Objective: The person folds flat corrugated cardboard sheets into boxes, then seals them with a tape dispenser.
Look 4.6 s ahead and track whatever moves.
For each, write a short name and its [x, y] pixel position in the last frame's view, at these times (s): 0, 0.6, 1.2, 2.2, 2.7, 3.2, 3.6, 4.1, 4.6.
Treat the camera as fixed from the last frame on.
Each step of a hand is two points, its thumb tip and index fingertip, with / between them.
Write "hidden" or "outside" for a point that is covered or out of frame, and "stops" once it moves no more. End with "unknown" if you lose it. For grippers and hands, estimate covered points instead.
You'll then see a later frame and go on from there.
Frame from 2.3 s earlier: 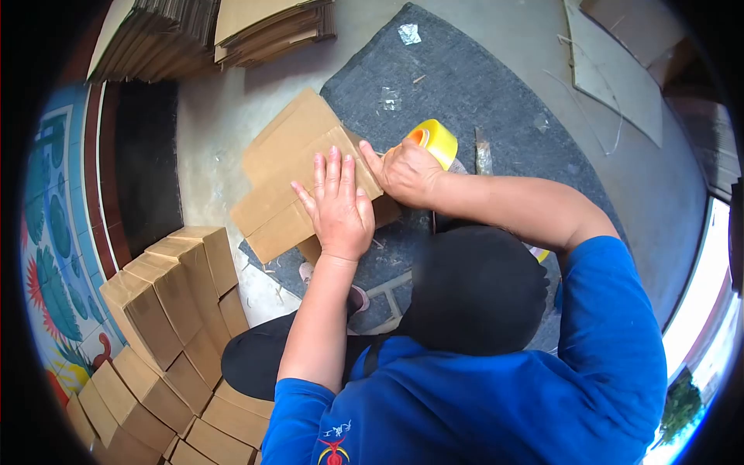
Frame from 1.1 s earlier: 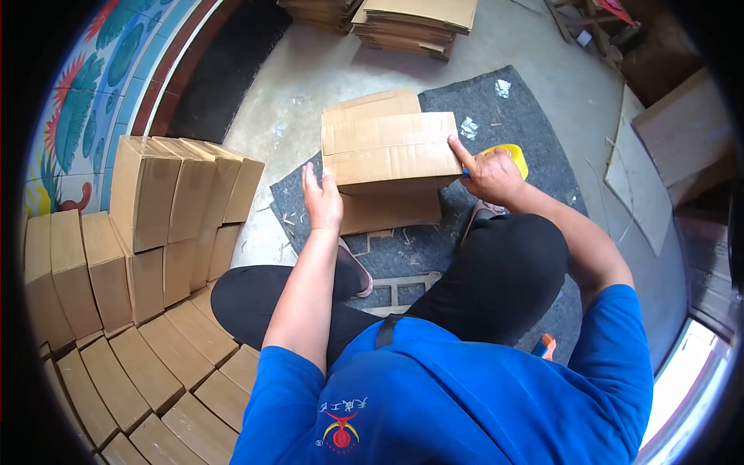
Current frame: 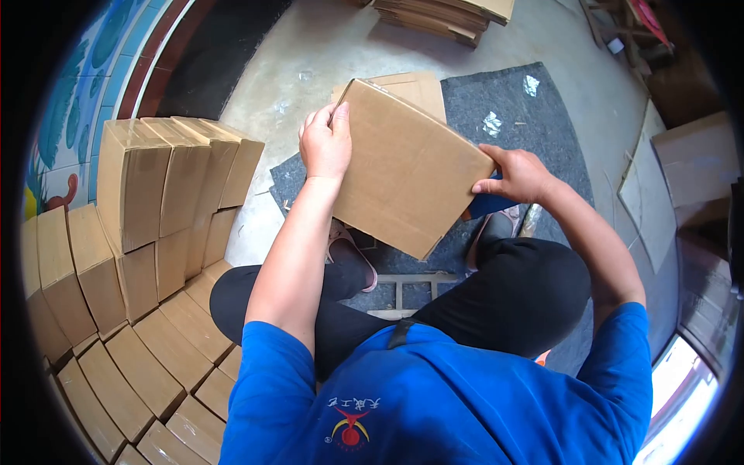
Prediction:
folded brown cardboard box: [401, 166] [391, 179] [387, 186] [75, 209] [83, 231] stops
blue and orange tape dispenser: [488, 200] [495, 196] [488, 199] [427, 193] [461, 213] [471, 219] [469, 216] [460, 216] [420, 180]
left hand: [345, 108]/[338, 107] [459, 211]/[458, 173] [399, 242]/[396, 240] [75, 270]/[79, 268] unknown
right hand: [475, 191]/[481, 147] [467, 197]/[465, 169] [463, 198]/[461, 165] [419, 175]/[423, 142] [456, 200]/[468, 165] [469, 206]/[478, 180] [472, 199]/[477, 184] [461, 199]/[468, 182] [423, 161]/[433, 148]

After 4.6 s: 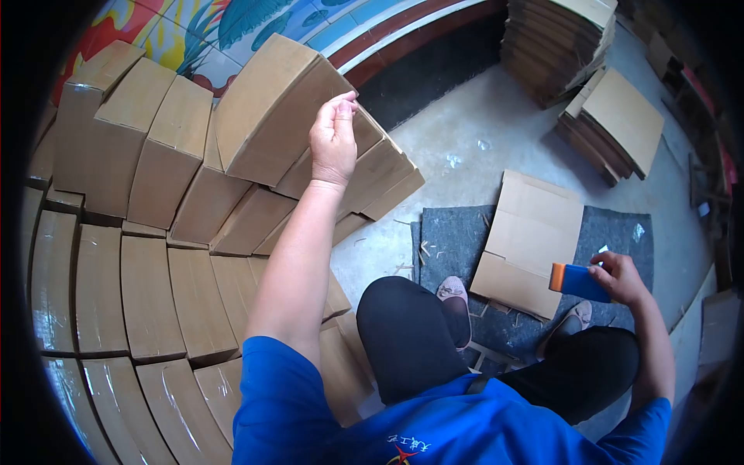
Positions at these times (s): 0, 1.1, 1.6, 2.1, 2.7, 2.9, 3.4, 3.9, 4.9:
folded brown cardboard box: [279, 110] [272, 89] [274, 106] [272, 115] stops
blue and orange tape dispenser: [581, 281] [587, 273] [602, 261] [613, 295] [611, 300] [616, 299] [594, 302] [586, 282] [571, 341]
brown cardboard box blank: [529, 243] [529, 243] [529, 243] [529, 242] [531, 249] [538, 248] [563, 248] [553, 244] [555, 254]
left hand: [344, 102]/[354, 98] [354, 64]/[362, 41] [377, 122]/[379, 83] [495, 271]/[477, 252] [506, 294]/[480, 282] [513, 284]/[503, 276] [552, 325]/[555, 294] [570, 256]/[559, 258] [556, 325]/[559, 309]
right hand: [592, 270]/[595, 264] [600, 262]/[600, 261] [611, 255]/[610, 254] [624, 295]/[622, 295] [624, 299]/[622, 299] [628, 296]/[627, 295] [582, 274]/[597, 284] [573, 258]/[581, 256] [571, 323]/[573, 320]

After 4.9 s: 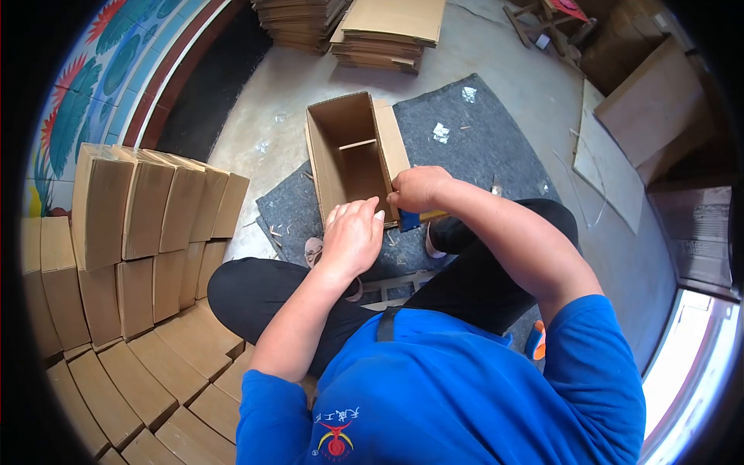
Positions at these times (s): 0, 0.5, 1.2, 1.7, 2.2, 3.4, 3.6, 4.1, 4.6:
blue and orange tape dispenser: [415, 216] [413, 218] [423, 194] [432, 197] [432, 198] [433, 176] [418, 113] [392, 131] [388, 127]
brown cardboard box blank: [351, 157] [350, 159] [356, 160] [352, 157] [354, 158] [358, 169] [357, 172] [360, 170] [353, 160]
left hand: [374, 211]/[369, 195] [374, 194]/[364, 191] [367, 154]/[355, 133] [367, 157]/[341, 143] [362, 155]/[350, 131] [391, 238]/[358, 180] [390, 241]/[357, 186] [379, 235]/[356, 179] [354, 202]/[348, 190]
right hand: [395, 200]/[405, 197] [389, 203]/[405, 204] [384, 189]/[398, 184] [365, 204]/[378, 170] [370, 219]/[380, 173] [399, 202]/[398, 179] [373, 142]/[375, 110] [353, 130]/[364, 119] [364, 123]/[374, 112]

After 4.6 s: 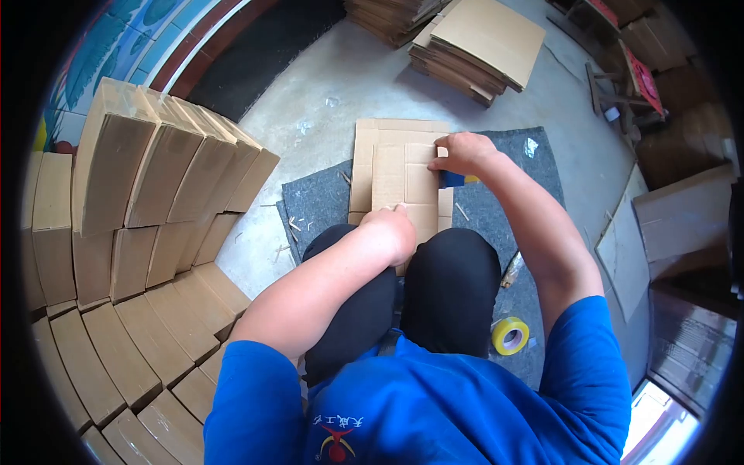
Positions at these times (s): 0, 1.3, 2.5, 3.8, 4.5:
blue and orange tape dispenser: [457, 177] [433, 178] [461, 162] [473, 185] [510, 191]
brown cardboard box blank: [406, 192] [408, 207] [408, 207] [397, 202] [418, 212]
left hand: [401, 250]/[396, 230] [393, 159]/[403, 163] [404, 138]/[402, 134] [366, 132]/[376, 140] [414, 135]/[428, 153]
right hand: [434, 164]/[446, 152] [455, 166]/[456, 164] [470, 148]/[475, 154] [449, 184]/[446, 159] [535, 187]/[530, 181]

